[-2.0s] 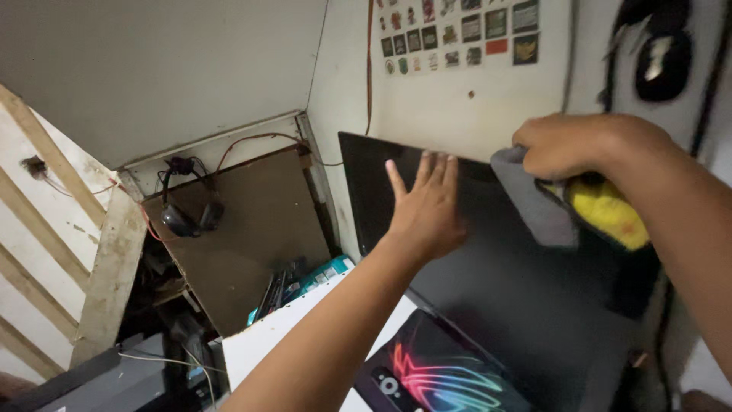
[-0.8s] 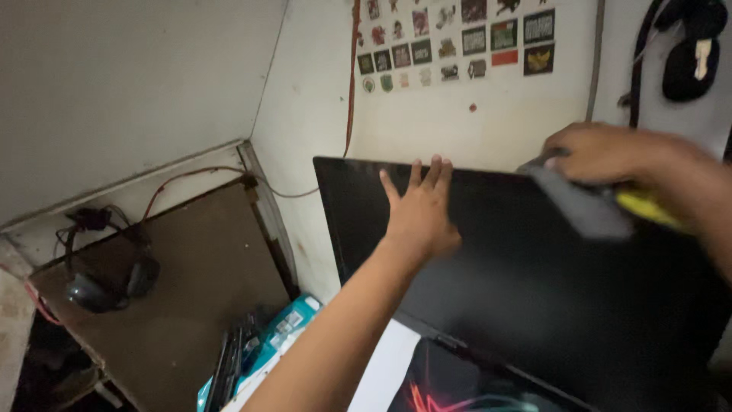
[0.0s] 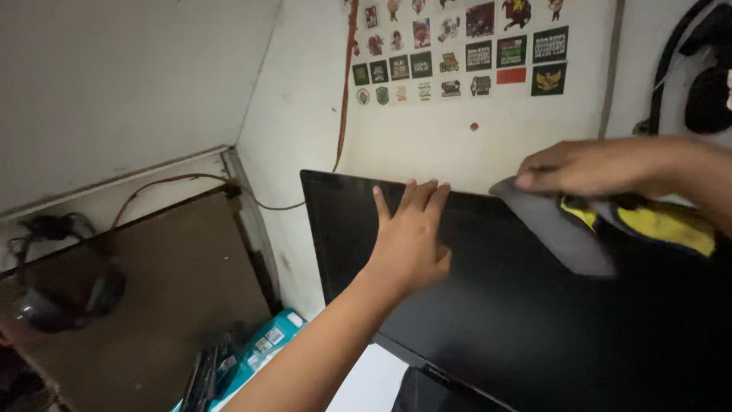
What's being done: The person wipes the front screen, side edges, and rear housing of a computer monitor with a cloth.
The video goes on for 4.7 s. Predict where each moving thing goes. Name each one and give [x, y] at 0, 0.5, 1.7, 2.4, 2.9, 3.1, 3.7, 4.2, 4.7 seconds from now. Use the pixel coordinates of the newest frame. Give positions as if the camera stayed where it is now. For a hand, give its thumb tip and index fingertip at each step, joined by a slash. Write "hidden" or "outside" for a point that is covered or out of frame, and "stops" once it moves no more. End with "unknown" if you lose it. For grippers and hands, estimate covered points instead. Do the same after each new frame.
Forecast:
grey and yellow cloth: [589, 223] [512, 209] [452, 214] [477, 173] [410, 194] [376, 188] [432, 186] [349, 195] [366, 183]
left hand: [439, 255]/[439, 184] [432, 241]/[417, 161] [392, 232]/[374, 152] [362, 211]/[341, 164] [344, 210]/[322, 162] [332, 209]/[305, 156] [327, 217]/[309, 171] [319, 213]/[292, 166] [320, 222]/[292, 197]
right hand: [524, 181]/[532, 173] [457, 186]/[461, 178] [405, 185]/[407, 185] [429, 140]/[440, 132] [366, 174]/[370, 175] [335, 168]/[340, 166] [387, 161]/[398, 159] [315, 171]/[320, 170] [329, 157]/[333, 155]

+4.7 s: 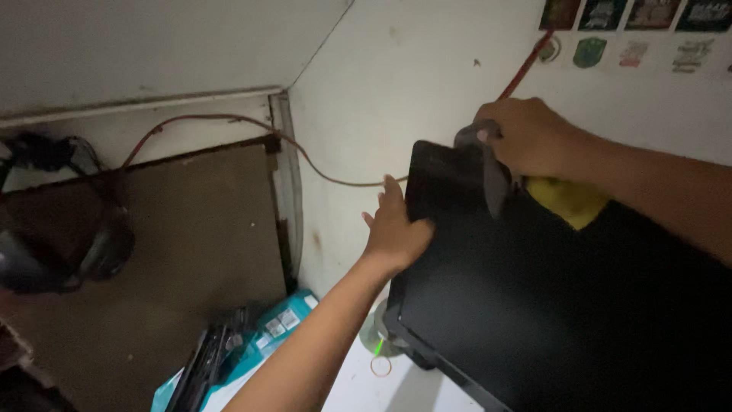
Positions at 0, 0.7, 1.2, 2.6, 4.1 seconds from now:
grey and yellow cloth: [526, 185] [494, 115] [445, 194] [416, 207] [417, 331]
left hand: [429, 222]/[384, 174] [426, 243]/[393, 201] [415, 291]/[403, 258] [327, 289]/[346, 285] [344, 333]/[369, 327]
right hand: [479, 133]/[478, 130] [445, 188]/[409, 175] [403, 260]/[403, 255] [370, 269]/[372, 258] [398, 372]/[392, 357]

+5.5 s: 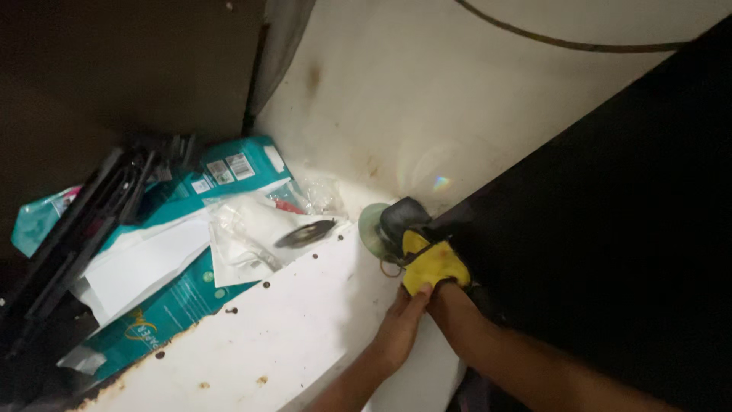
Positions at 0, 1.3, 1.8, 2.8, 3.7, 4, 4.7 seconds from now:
grey and yellow cloth: [435, 263] [490, 323] [501, 300] outside [577, 372] [531, 335] [555, 356]
left hand: [422, 281]/[419, 275] [428, 313]/[441, 299] [444, 321]/[462, 308] [494, 372]/[496, 355] [467, 335]/[483, 329] [467, 322]/[461, 312] [494, 323]/[480, 322]
right hand: [441, 308]/[421, 284] [494, 372]/[484, 346] [492, 358]/[486, 333] outside outside/[512, 394] [494, 380]/[490, 346] [493, 372]/[525, 324]

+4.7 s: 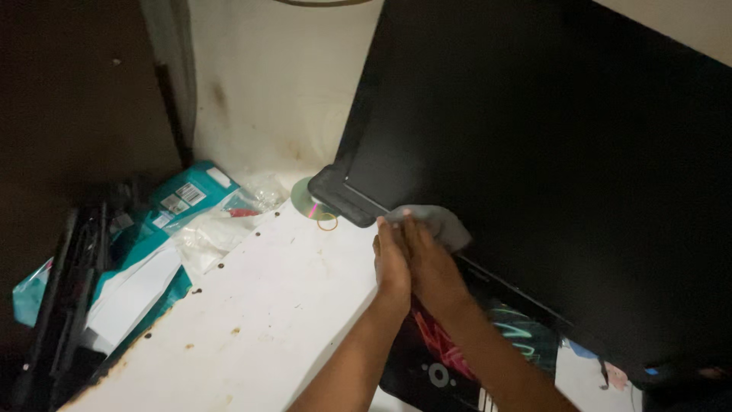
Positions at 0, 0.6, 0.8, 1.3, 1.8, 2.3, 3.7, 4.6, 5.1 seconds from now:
grey and yellow cloth: [432, 225] [569, 335] [563, 329] [523, 309] [572, 332] [512, 382] [493, 362] [586, 411] outside
left hand: [380, 221]/[390, 228] [431, 237]/[428, 240] [451, 244]/[436, 248] [487, 267]/[453, 271] [499, 284]/[467, 292] [516, 294]/[471, 308] [543, 370]/[510, 322] [610, 360]/[570, 372] [630, 367]/[579, 382]
right hand: [395, 257]/[404, 213] [531, 370]/[528, 322] [529, 369]/[540, 319] [497, 337]/[492, 302] [528, 373]/[543, 337] [530, 382]/[523, 373] [516, 369]/[512, 350] outside/[607, 404] outside

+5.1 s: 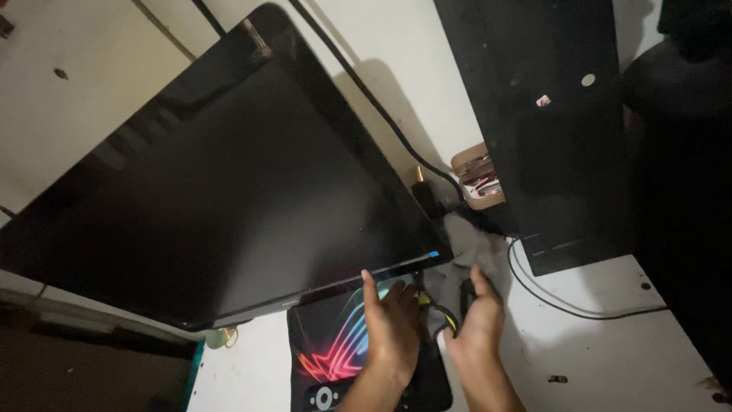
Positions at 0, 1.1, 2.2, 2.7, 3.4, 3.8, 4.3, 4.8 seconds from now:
grey and yellow cloth: [460, 269] [489, 222] [442, 222] [407, 185] [372, 167] [267, 48] [384, 182] [291, 141]
left hand: [364, 277]/[404, 283] [366, 269]/[417, 283] [410, 250]/[406, 223] [218, 137]/[126, 57] [171, 133]/[138, 75] [113, 140]/[98, 74] [77, 158]/[118, 97] [99, 208]/[54, 162]
right hand: [480, 265]/[461, 261] [521, 229]/[541, 214] [394, 277]/[421, 233] [380, 225]/[370, 186] [349, 191]/[318, 169] [267, 120]/[189, 72] [381, 218]/[335, 206] [299, 190]/[239, 175]

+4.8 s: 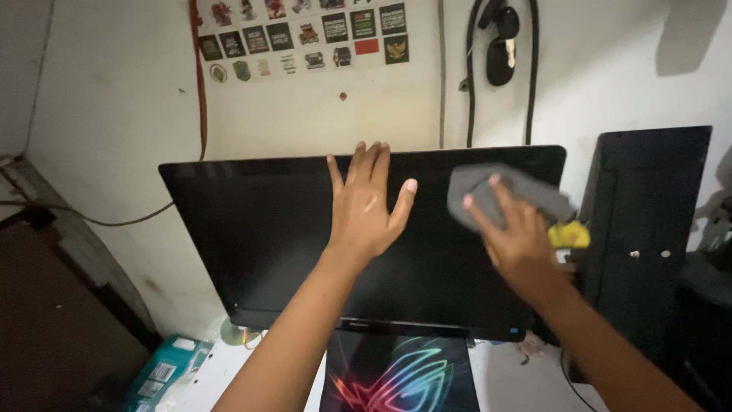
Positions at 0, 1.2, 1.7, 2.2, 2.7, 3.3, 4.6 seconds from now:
grey and yellow cloth: [511, 200] [526, 188] [436, 179] [487, 170] [414, 146] [415, 183] [363, 138]
left hand: [411, 183]/[383, 146] [380, 214]/[374, 150] [363, 214]/[347, 142] [311, 197]/[305, 148] [317, 195]/[319, 156] [337, 191]/[336, 179] [248, 193]/[222, 148]
right hand: [482, 231]/[465, 204] [502, 218]/[487, 193] [423, 158]/[407, 140] [459, 139]/[460, 141] [385, 124]/[385, 134] [396, 168]/[398, 180] [335, 132]/[333, 130]

